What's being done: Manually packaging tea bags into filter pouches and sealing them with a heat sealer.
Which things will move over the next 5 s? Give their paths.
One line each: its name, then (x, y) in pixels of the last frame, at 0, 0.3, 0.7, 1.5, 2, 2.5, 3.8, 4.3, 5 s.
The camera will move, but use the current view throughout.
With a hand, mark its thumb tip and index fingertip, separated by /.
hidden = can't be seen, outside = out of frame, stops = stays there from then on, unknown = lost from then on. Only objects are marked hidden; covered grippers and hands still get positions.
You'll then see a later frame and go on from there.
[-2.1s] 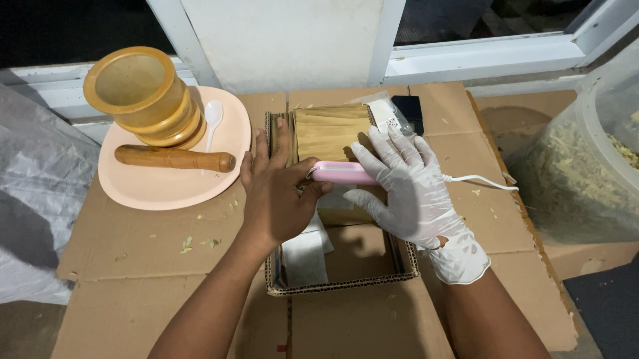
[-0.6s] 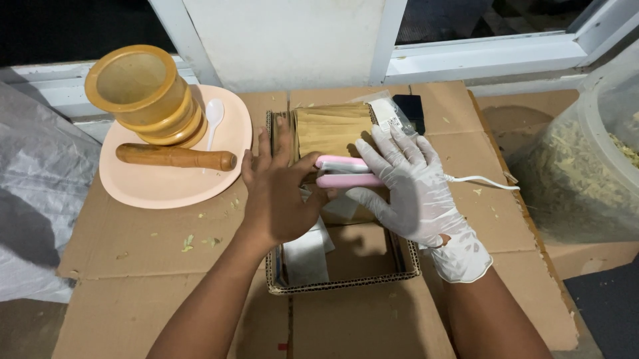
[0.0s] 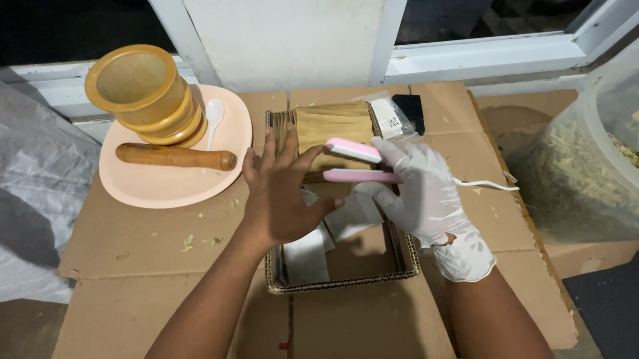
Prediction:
pink heat sealer: (377, 171) (413, 161) (459, 169) (507, 174) (479, 169) hidden (484, 209) stops
brown paper pouch: hidden hidden hidden (418, 191) (418, 189) (426, 174) (338, 165) (328, 171) (334, 179)
left hand: (344, 204)/(323, 152) (347, 198)/(325, 149) (403, 187)/(405, 128) (437, 173)/(440, 143) (418, 170)/(423, 141) (437, 142)/(436, 144) (323, 175)/(323, 158) (313, 171)/(312, 167) (325, 179)/(325, 166)
right hand: (364, 193)/(372, 141) (396, 172)/(404, 128) (438, 187)/(430, 149) (471, 184)/(496, 177) (457, 170)/(482, 167) (450, 157)/(464, 145) (367, 169)/(371, 140) (377, 205)/(378, 183) (367, 188)/(372, 147)

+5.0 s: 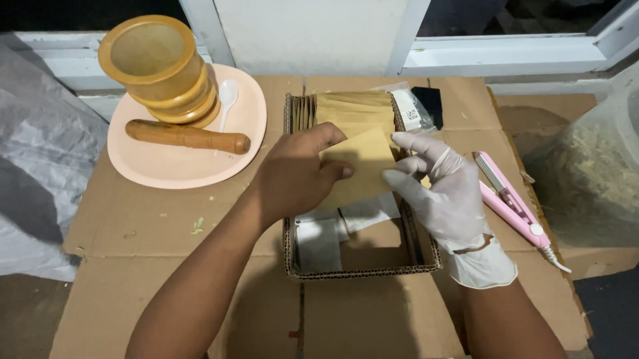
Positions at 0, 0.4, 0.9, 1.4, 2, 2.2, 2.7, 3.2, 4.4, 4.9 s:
brown paper pouch: (355, 168) (366, 165) (373, 173) (370, 173) (369, 177) (369, 174) (371, 168) (370, 169) (362, 160) (367, 164)
left hand: (348, 167)/(347, 154) (379, 211)/(400, 140) (366, 204)/(396, 143) (367, 204)/(394, 161) (356, 196)/(376, 154) (354, 190)/(384, 154) (363, 188)/(371, 136) (361, 199)/(365, 142) (385, 169)/(335, 153) (391, 192)/(348, 146)
right hand: (388, 179)/(396, 137) (391, 166)/(399, 135) (385, 175)/(392, 135) (383, 173)/(397, 135) (376, 178)/(405, 125) (376, 180)/(410, 110) (388, 174)/(417, 115) (390, 172)/(404, 122) (376, 179)/(413, 109) (381, 175)/(402, 113)

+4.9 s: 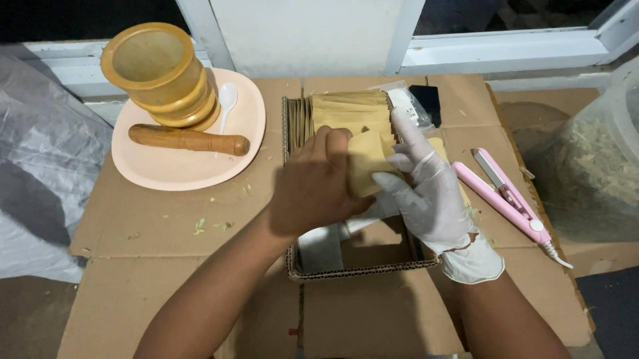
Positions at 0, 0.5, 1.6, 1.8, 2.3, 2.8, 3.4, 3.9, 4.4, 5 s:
brown paper pouch: (363, 164) (365, 162) (351, 140) (355, 142) (355, 144) (354, 151) (354, 152) (355, 157) (360, 177) (360, 174)
white tea bag: (371, 211) (371, 211) (371, 211) (371, 211) (371, 211) (371, 211) (371, 204) (379, 190) (386, 159) (376, 139)
left hand: (388, 190)/(345, 146) (380, 188)/(341, 146) (379, 167)/(333, 118) (384, 171)/(335, 114) (390, 180)/(339, 109) (374, 171)/(334, 114) (372, 174)/(336, 119) (373, 175)/(339, 127) (369, 198)/(364, 147) (372, 198)/(361, 138)
right hand: (377, 174)/(397, 112) (373, 184)/(400, 99) (354, 163)/(361, 76) (354, 154)/(364, 80) (361, 160)/(367, 77) (384, 120)/(389, 71) (380, 175)/(390, 161) (393, 155)/(386, 166) (371, 132)/(376, 133) (373, 140)/(371, 112)

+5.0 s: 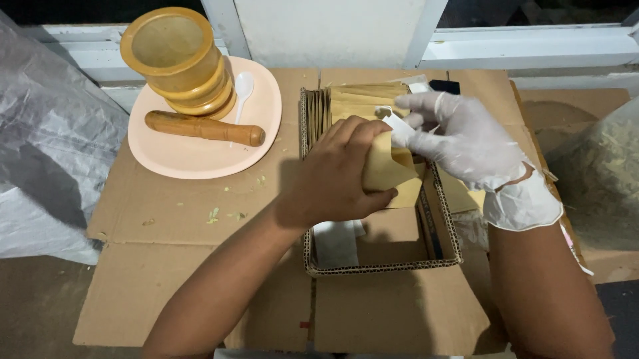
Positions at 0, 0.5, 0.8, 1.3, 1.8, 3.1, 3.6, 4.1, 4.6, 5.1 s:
brown paper pouch: (382, 168) (377, 154) (376, 151) (375, 152) (375, 151) (372, 150) (367, 148) (366, 150) stops
white tea bag: (401, 133) (408, 108) (429, 96) (422, 113) (414, 103) (397, 114) (382, 120) (389, 129) (379, 129) hidden
left hand: (393, 193)/(386, 131) (395, 176)/(368, 114) (395, 176)/(364, 114) (383, 179)/(361, 114) (403, 184)/(358, 107) (403, 183)/(350, 111) (402, 174)/(342, 116) (401, 173)/(346, 116) (397, 168)/(351, 121) (395, 162)/(347, 126)
right hand: (397, 133)/(396, 105) (428, 104)/(427, 108) (446, 90)/(450, 85) (441, 106)/(428, 88) (416, 103)/(437, 55) (386, 121)/(408, 61) (373, 145)/(401, 66) (377, 140)/(405, 61) (369, 156)/(392, 65) (367, 152)/(392, 73)

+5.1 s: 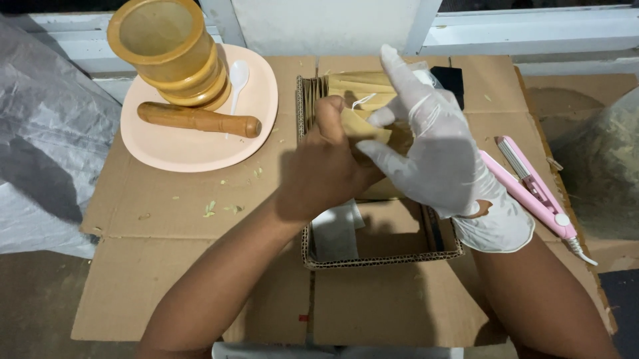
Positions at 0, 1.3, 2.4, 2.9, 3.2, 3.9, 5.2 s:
pink heat sealer: (527, 192) (527, 192) (527, 192) hidden hidden hidden (566, 170)
brown paper pouch: (362, 140) (366, 139) (379, 154) (384, 168) (385, 171) (385, 163) (385, 163)
left hand: (397, 151)/(347, 113) (395, 161)/(342, 112) (383, 142)/(374, 124) (383, 169)/(377, 142) (366, 175)/(373, 151) (384, 145)/(384, 98) (529, 210)/(519, 164)
right hand: (367, 141)/(394, 55) (366, 134)/(387, 57) (388, 132)/(386, 71) (397, 150)/(370, 113) (395, 148)/(373, 97) (414, 149)/(406, 88) (524, 188)/(528, 165)

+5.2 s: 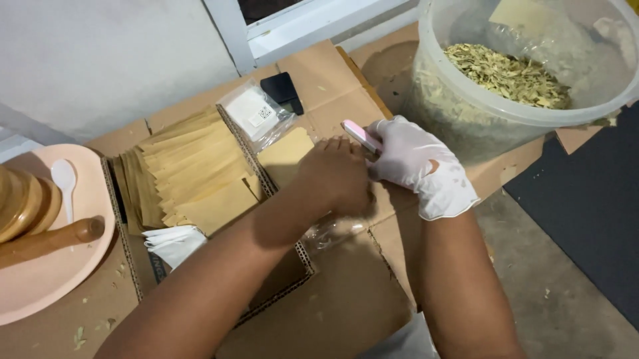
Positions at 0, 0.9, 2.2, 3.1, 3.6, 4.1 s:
pink heat sealer: (377, 150) (280, 172) (162, 233) (172, 233) (159, 240) (157, 237)
brown paper pouch: (225, 211) hidden (226, 218) (227, 225) (222, 226) (222, 227)
left hand: (374, 194)/(357, 150) (230, 236)/(226, 164) (194, 222)/(192, 220) (194, 227)/(184, 230) (186, 226)/(179, 228) (193, 229)/(186, 221)
right hand: (366, 173)/(367, 146) (277, 180)/(273, 124) (207, 213)/(187, 187) (212, 214)/(191, 183) (201, 219)/(183, 192) (195, 219)/(188, 192)

